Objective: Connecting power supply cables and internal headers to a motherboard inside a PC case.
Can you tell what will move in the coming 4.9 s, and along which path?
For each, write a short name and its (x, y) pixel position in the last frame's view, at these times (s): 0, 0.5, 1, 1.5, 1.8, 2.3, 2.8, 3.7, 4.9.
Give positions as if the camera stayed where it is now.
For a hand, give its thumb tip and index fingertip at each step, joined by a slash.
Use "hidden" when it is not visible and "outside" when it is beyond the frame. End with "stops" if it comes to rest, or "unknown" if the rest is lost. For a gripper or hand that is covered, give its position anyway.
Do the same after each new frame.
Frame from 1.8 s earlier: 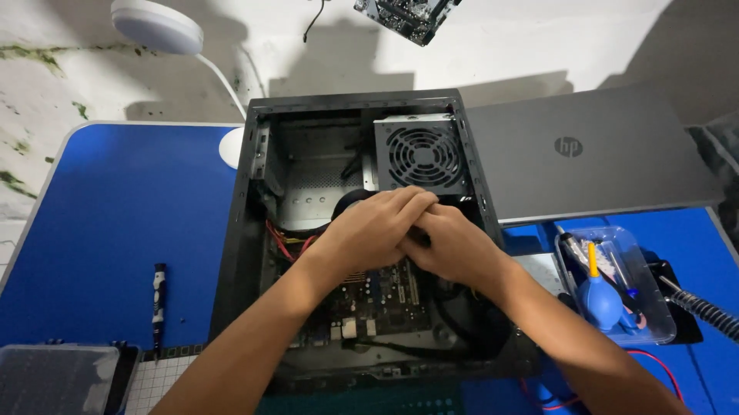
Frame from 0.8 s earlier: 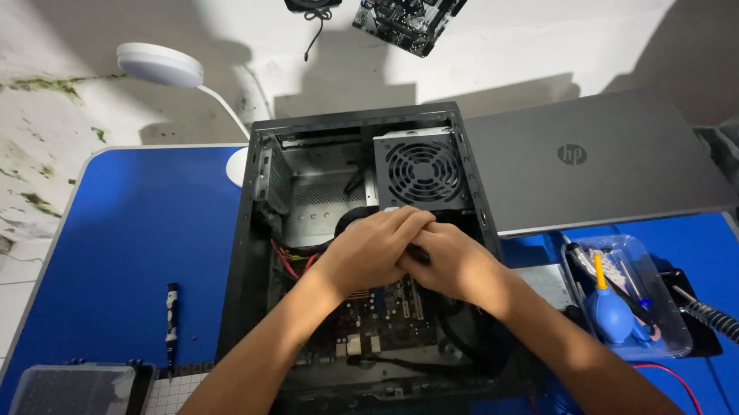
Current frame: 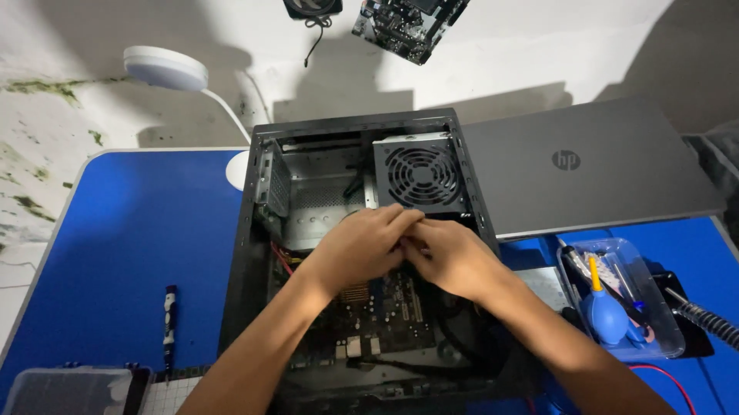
black power supply cable bundle: (416, 249) (405, 244) (401, 244) (400, 242) (402, 243) (402, 240) (401, 240) (429, 246) (426, 256)
left hand: (397, 248)/(419, 217) (371, 240)/(374, 198) (377, 238)/(369, 218) (378, 236)/(369, 218) (380, 239)/(383, 183) (379, 241)/(389, 190) (380, 240)/(393, 192) (420, 262)/(433, 204) (392, 240)/(394, 216)
right hand: (404, 245)/(404, 244) (400, 260)/(397, 234) (402, 284)/(399, 272) (397, 277)/(401, 273) (401, 281)/(399, 271) (409, 244)/(418, 201) (405, 252)/(409, 204) (405, 236)/(408, 241) (442, 241)/(436, 231)

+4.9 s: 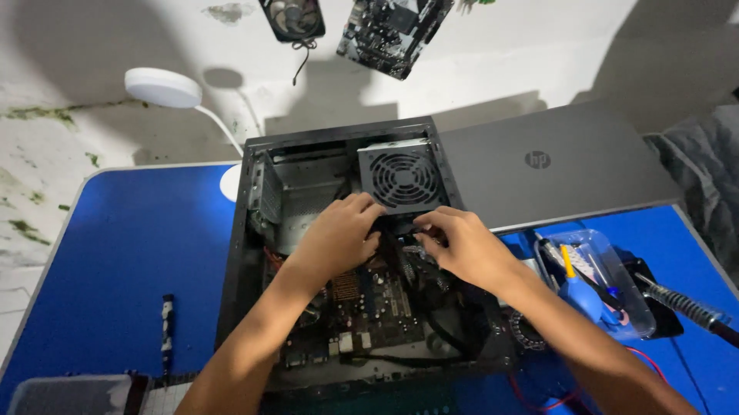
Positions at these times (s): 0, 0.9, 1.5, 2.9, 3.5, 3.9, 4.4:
black power supply cable bundle: (410, 251) (420, 262) (428, 260) (417, 251) (418, 259) (416, 255) (415, 253)
left hand: (378, 239)/(380, 216) (413, 257)/(399, 250) (424, 255)/(420, 239) (455, 317)/(459, 306) (447, 322)/(454, 321) (450, 301)/(446, 307) (446, 315)/(448, 311)
right hand: (422, 235)/(417, 226) (431, 237)/(430, 240) (418, 215)/(412, 212) (421, 201)/(414, 199) (421, 203)/(414, 199) (421, 203)/(415, 199) (416, 210)/(414, 212)

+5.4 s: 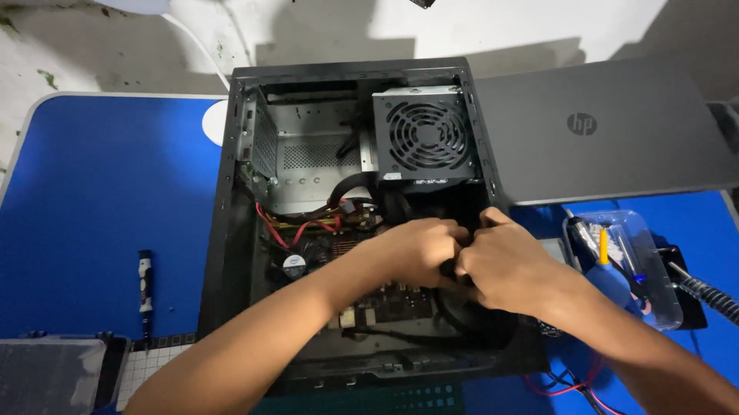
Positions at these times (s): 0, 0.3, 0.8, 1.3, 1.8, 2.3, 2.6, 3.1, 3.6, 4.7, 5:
black power supply cable bundle: (448, 265) (443, 264) (447, 262) (456, 251) (451, 245) (456, 246) (457, 249) (459, 249) (454, 240) (437, 244) (434, 243)
left hand: (459, 291)/(453, 271) (434, 279)/(437, 260) (451, 305)/(444, 257) (480, 293)/(455, 255) (471, 257)/(438, 247) (468, 256)/(455, 257) (464, 255)/(454, 256) (469, 255)/(457, 251) (466, 245)/(448, 246) (419, 237)/(419, 229) (409, 226)/(420, 215)
right hand: (469, 291)/(486, 284) (475, 287)/(483, 279) (453, 265)/(455, 264) (447, 271)/(447, 255) (466, 286)/(451, 243) (479, 280)/(484, 264) (477, 267)/(486, 259) (477, 268)/(480, 258) (481, 267)/(470, 250) (450, 289)/(437, 281) (438, 291)/(448, 285)

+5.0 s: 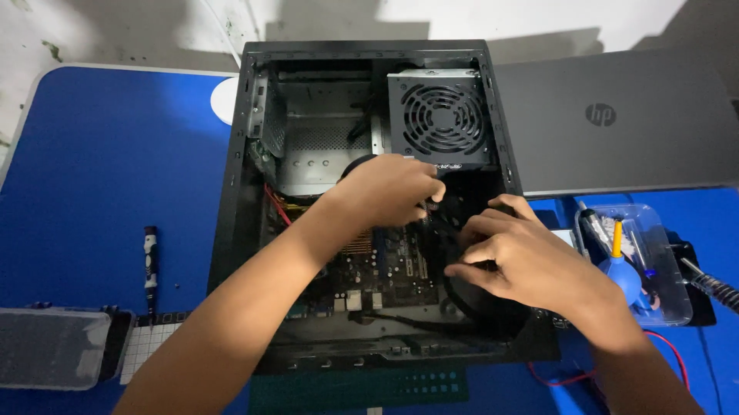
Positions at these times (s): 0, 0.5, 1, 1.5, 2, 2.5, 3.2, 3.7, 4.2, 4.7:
black power supply cable bundle: (445, 231) (443, 228) (433, 210) stops
red, yellow and black cable bunch: (289, 205) (289, 205) (289, 205) (286, 205) (279, 205) (273, 207) (277, 207) stops
left hand: (421, 211)/(432, 201) (397, 169)/(393, 170) (343, 155)/(344, 156) (269, 168)/(268, 134) (238, 178)/(225, 116) (236, 178)/(225, 113) (237, 176)/(228, 115) (238, 176)/(225, 113) (230, 170)/(225, 111) (229, 167)/(226, 110)
right hand: (450, 277)/(460, 271) (455, 277)/(495, 279) (422, 268)/(439, 261) (296, 203)/(310, 208) (283, 197)/(291, 197) (282, 195)/(291, 200) (276, 190)/(284, 196) (276, 188)/(273, 186) (281, 189)/(287, 193) (279, 189)/(279, 185)

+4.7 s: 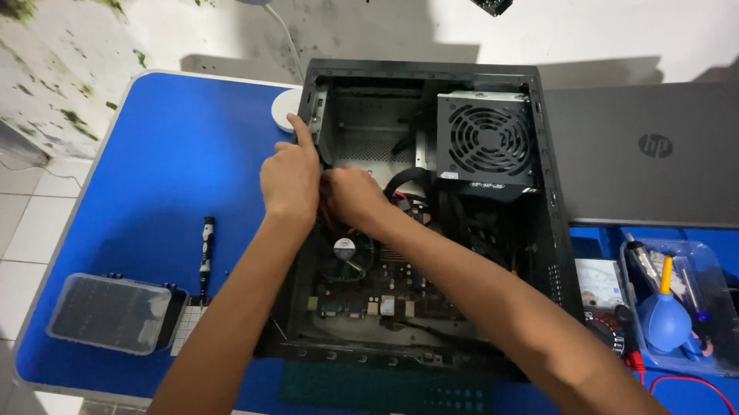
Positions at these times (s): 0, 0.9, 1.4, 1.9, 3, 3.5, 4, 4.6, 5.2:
black and silver precision screwdriver: (206, 257) (206, 257) (206, 257) (206, 257) hidden hidden (210, 232) (178, 223) (193, 195)
red, yellow and black cable bunch: (328, 211) (333, 214) (350, 215) (343, 212) (349, 211) stops
thin twist tie: hidden (332, 177) (353, 184) (366, 181) (230, 212) (201, 223) hidden hidden hidden
left hand: (287, 169)/(291, 117) (317, 185)/(323, 178) (346, 199)/(356, 186) (329, 206)/(338, 193) (225, 219)/(223, 225) (204, 230)/(198, 234) (216, 245)/(194, 237) (177, 229)/(167, 217) (214, 279)/(212, 266)
right hand: (328, 192)/(328, 189) (316, 191)/(314, 186) (346, 202)/(354, 193) (331, 206)/(348, 183) (209, 231)/(218, 209) (180, 237)/(202, 216) (182, 242)/(208, 227) (158, 222)/(198, 219) (160, 183)/(191, 197)

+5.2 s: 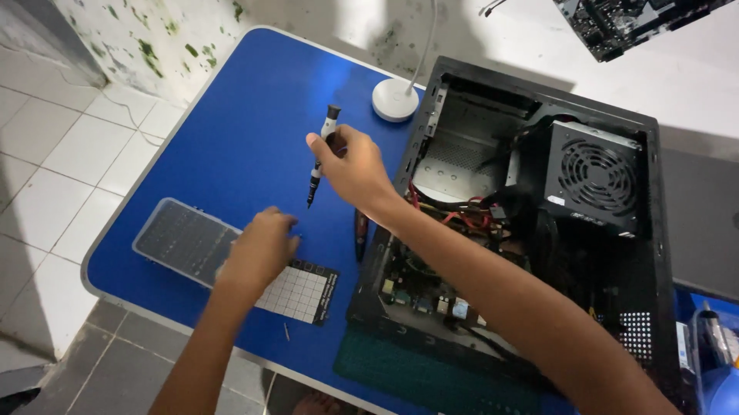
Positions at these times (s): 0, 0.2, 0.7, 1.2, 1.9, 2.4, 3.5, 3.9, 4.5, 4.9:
black and silver precision screwdriver: (321, 153) (316, 159) (331, 145) (484, 105) (653, 111) (659, 109) (643, 107) (619, 115) (623, 113) (615, 114)
tiny dark screw: hidden hidden hidden hidden hidden (541, 114) (529, 122) (520, 125) (524, 122) (520, 128)
left hand: (296, 239)/(295, 226) (295, 241)/(297, 236) (305, 235)/(302, 229) (348, 168)/(342, 168) (514, 89)/(518, 73) (537, 123)/(543, 107) (519, 128)/(526, 116) (518, 129)/(522, 118) (486, 119)/(489, 106) (447, 87)/(446, 76)
right hand: (307, 135)/(319, 155) (303, 140)/(314, 156) (320, 123)/(328, 138) (479, 80)/(466, 97) (665, 93)/(634, 102) (670, 94)/(644, 99) (638, 92)/(611, 98) (625, 98)/(596, 107) (632, 97)/(600, 106) (615, 96)/(587, 108)

